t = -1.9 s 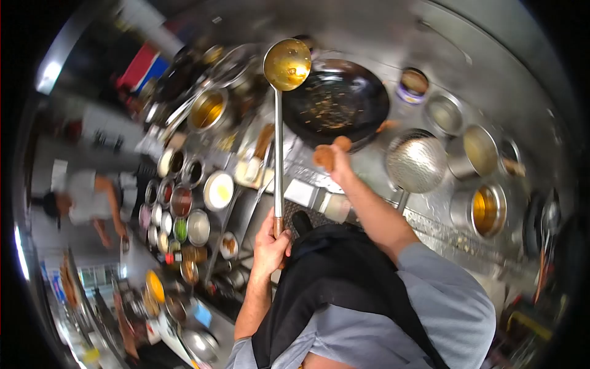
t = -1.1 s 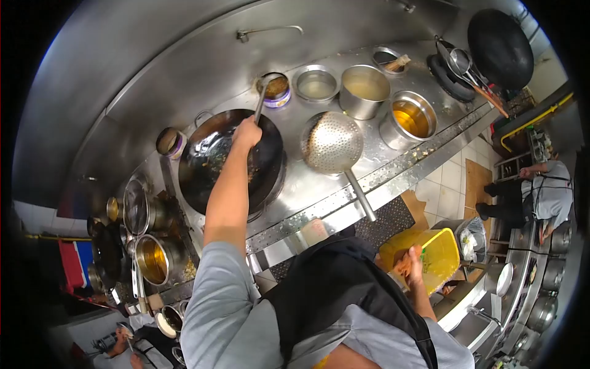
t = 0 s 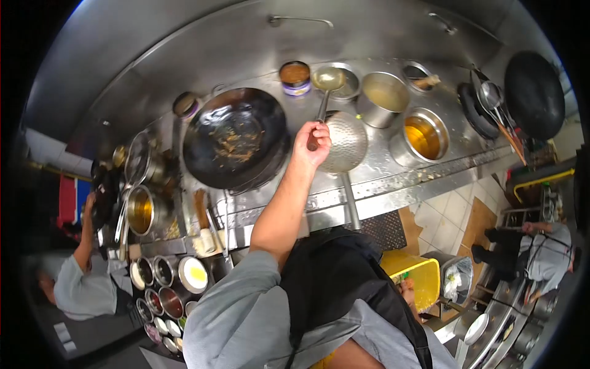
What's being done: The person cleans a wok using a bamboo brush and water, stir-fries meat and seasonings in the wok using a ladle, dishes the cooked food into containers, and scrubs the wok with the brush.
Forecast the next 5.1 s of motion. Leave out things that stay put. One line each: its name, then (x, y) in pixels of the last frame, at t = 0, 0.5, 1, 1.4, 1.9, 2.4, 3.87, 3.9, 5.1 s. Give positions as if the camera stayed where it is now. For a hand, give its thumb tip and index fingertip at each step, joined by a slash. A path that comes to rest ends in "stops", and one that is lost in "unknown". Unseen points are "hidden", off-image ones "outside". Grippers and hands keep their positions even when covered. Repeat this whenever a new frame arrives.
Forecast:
steel ladle with wooden handle: (324, 100) (221, 186) (200, 150) (318, 24) (279, 54) (301, 46) (328, 100) (323, 101) (253, 123)
orange cloth: (403, 289) (361, 270) (372, 280) (389, 283) (394, 272) (399, 258) (399, 272) (396, 264) (289, 222)
left hand: (316, 122)/(317, 123) (211, 230)/(213, 221) (213, 212)/(200, 192) (307, 65)/(299, 42) (240, 129)/(237, 99) (262, 99)/(260, 76) (322, 118)/(325, 118) (316, 121)/(320, 120) (266, 187)/(253, 165)
right hand: (402, 278)/(400, 281) (359, 256)/(360, 253) (370, 267)/(371, 266) (394, 270)/(394, 270) (398, 259)/(398, 260) (404, 244)/(404, 243) (394, 264)/(401, 257) (392, 256)/(399, 247) (350, 244)/(360, 234)

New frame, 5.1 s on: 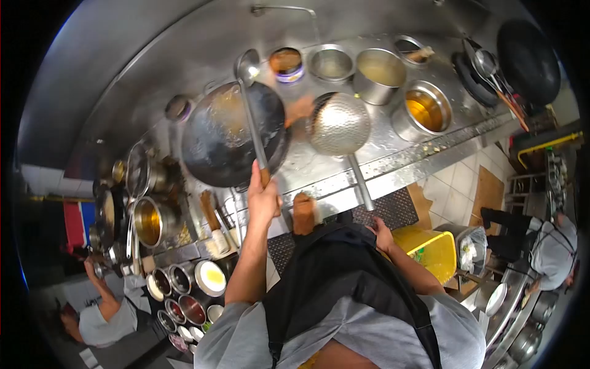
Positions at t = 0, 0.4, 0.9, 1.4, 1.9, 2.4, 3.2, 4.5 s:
steel ladle with wooden handle: (252, 115) (341, 77) (345, 77) (229, 140) (159, 191) (198, 191) stops
bamboo brush with white grip: (212, 220) (212, 220) (212, 220) (212, 220) (224, 198) (249, 158) (243, 146) (228, 133)
left hand: (275, 179)/(258, 159) (359, 90)/(357, 89) (345, 86)/(345, 88) (225, 167)/(226, 170) (164, 233)/(167, 210) (206, 226)/(208, 212) (206, 220)/(205, 215) (181, 237)/(179, 230)
right hand: (365, 226)/(373, 215) (417, 270)/(424, 270) (415, 257)/(423, 253) (289, 208)/(289, 194) (212, 238)/(213, 228) (273, 198)/(266, 166) (246, 143)/(248, 129) (244, 142)/(242, 125)

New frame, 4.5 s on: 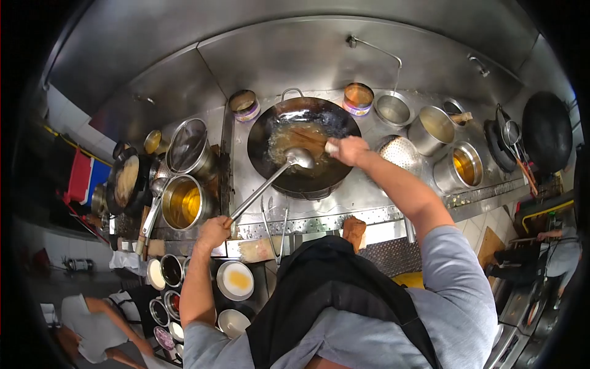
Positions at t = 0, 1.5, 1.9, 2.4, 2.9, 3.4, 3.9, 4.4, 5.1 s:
steel ladle with wooden handle: (265, 186) (355, 164) (465, 174) (467, 179) stops
black wok with loop handles: (303, 145) (303, 145) (303, 145) (303, 145) (305, 145) (304, 148) (306, 149) (306, 149) (312, 156)
bamboo brush with white grip: (313, 141) (424, 184) (479, 240) (468, 194) (320, 167) (318, 148) (303, 145) (309, 133) (281, 126)
left hand: (230, 228)/(229, 221) (326, 236)/(320, 238) (450, 199)/(448, 191) (457, 249)/(449, 212) (303, 175)/(306, 164) (310, 155)/(307, 147) (298, 153)/(293, 143) (308, 143)/(300, 136) (275, 150)/(265, 132)
right hand: (334, 154)/(332, 139) (422, 218)/(428, 209) (470, 267)/(475, 260) (442, 248)/(453, 233) (315, 203)/(314, 190) (309, 200)/(310, 201) (313, 201)/(312, 202) (316, 199)/(314, 202) (333, 204)/(334, 203)

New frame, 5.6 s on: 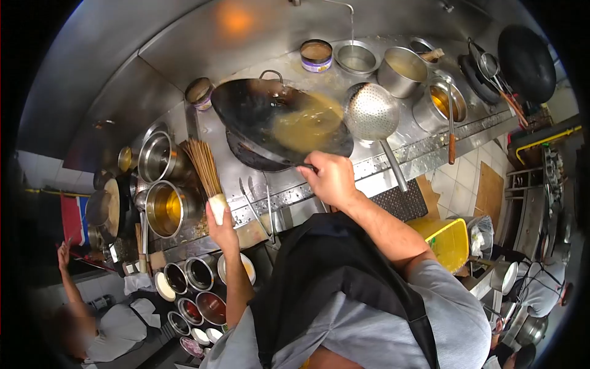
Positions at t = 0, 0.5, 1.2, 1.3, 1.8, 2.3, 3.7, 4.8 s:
steel ladle with wooden handle: (451, 115) (451, 115) (451, 115) (453, 108) (392, 72) (376, 67) (377, 71) (350, 128)
black wok with loop handles: (282, 122) (284, 111) (270, 115) stops
bamboo brush with white grip: (207, 177) (238, 197) (239, 200) (239, 200) (239, 200) (239, 200) (239, 200) (235, 198)
left hand: (226, 207)/(210, 201) (256, 223)/(241, 212) (274, 213)/(277, 206) (277, 215)/(281, 209) (288, 248)/(288, 243) (299, 255)/(300, 250) (293, 265)/(289, 258) (254, 218)/(238, 208)
right hand: (301, 168)/(311, 164) (298, 154)/(308, 154) (421, 133)/(434, 123) (446, 137)/(453, 135) (401, 106)/(401, 103) (387, 70)/(387, 73) (386, 88)/(385, 84) (403, 147)/(389, 147)

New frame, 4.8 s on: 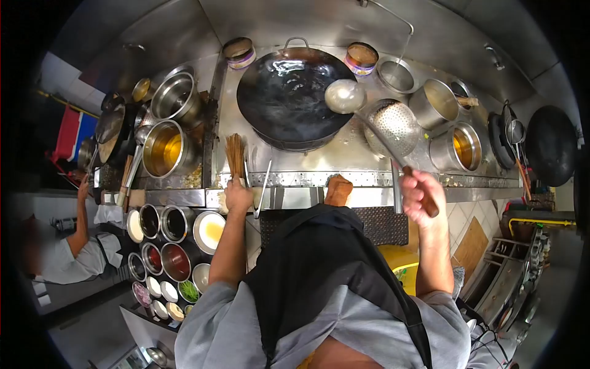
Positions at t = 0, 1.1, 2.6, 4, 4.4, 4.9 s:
steel ladle with wooden handle: (376, 134) (471, 145) (462, 161) stops
black wok with loop handles: (297, 95) (297, 95) (302, 98) (307, 123) (319, 107) (316, 112)
bamboo brush with white grip: (236, 161) (253, 101) (297, 106) (220, 112) (228, 149) (215, 133)
left hand: (247, 187)/(236, 172) (240, 131)/(236, 110) (295, 110)/(298, 101) (229, 144)/(211, 129) (235, 175)/(221, 166) (226, 163)/(209, 151)
right hand: (418, 169)/(405, 165) (452, 156)/(461, 151) (302, 155)/(302, 156) (317, 179)/(327, 179) (327, 165)/(334, 170) (319, 166)/(327, 171)

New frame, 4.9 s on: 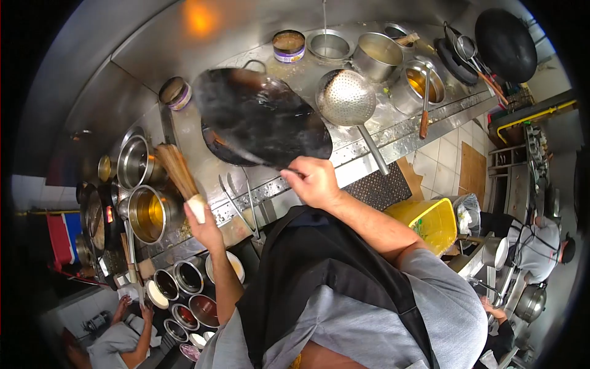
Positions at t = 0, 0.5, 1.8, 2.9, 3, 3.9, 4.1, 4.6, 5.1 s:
steel ladle with wooden handle: (427, 95) (427, 95) (427, 95) (427, 95) (427, 95) (427, 95) (431, 98) (409, 96) (411, 104)
black wok with loop handles: (263, 118) (243, 108) (240, 111) (252, 106) stops
bamboo brush with white grip: (183, 180) (124, 56) (190, 104) (212, 197) (212, 198) hidden hidden (260, 206) (260, 206)
small steel bowl of meat: hidden hidden hidden hidden (434, 337) (416, 332) (428, 318) (451, 247) (464, 199)
left hand: (205, 203)/(184, 200) (141, 72)/(118, 74) (191, 128)/(186, 115) (234, 215)/(214, 203) (229, 213)/(216, 201) (434, 196)/(439, 190) (440, 148)/(444, 130) (411, 138)/(410, 123) (421, 138)/(413, 122)
right hand: (286, 169)/(295, 170) (259, 163)/(263, 160) (255, 164)/(261, 163) (334, 203)/(331, 198) (349, 216)/(346, 210) (408, 331)/(407, 328) (416, 319)/(415, 316) (431, 256)/(429, 255) (439, 210)/(437, 211)

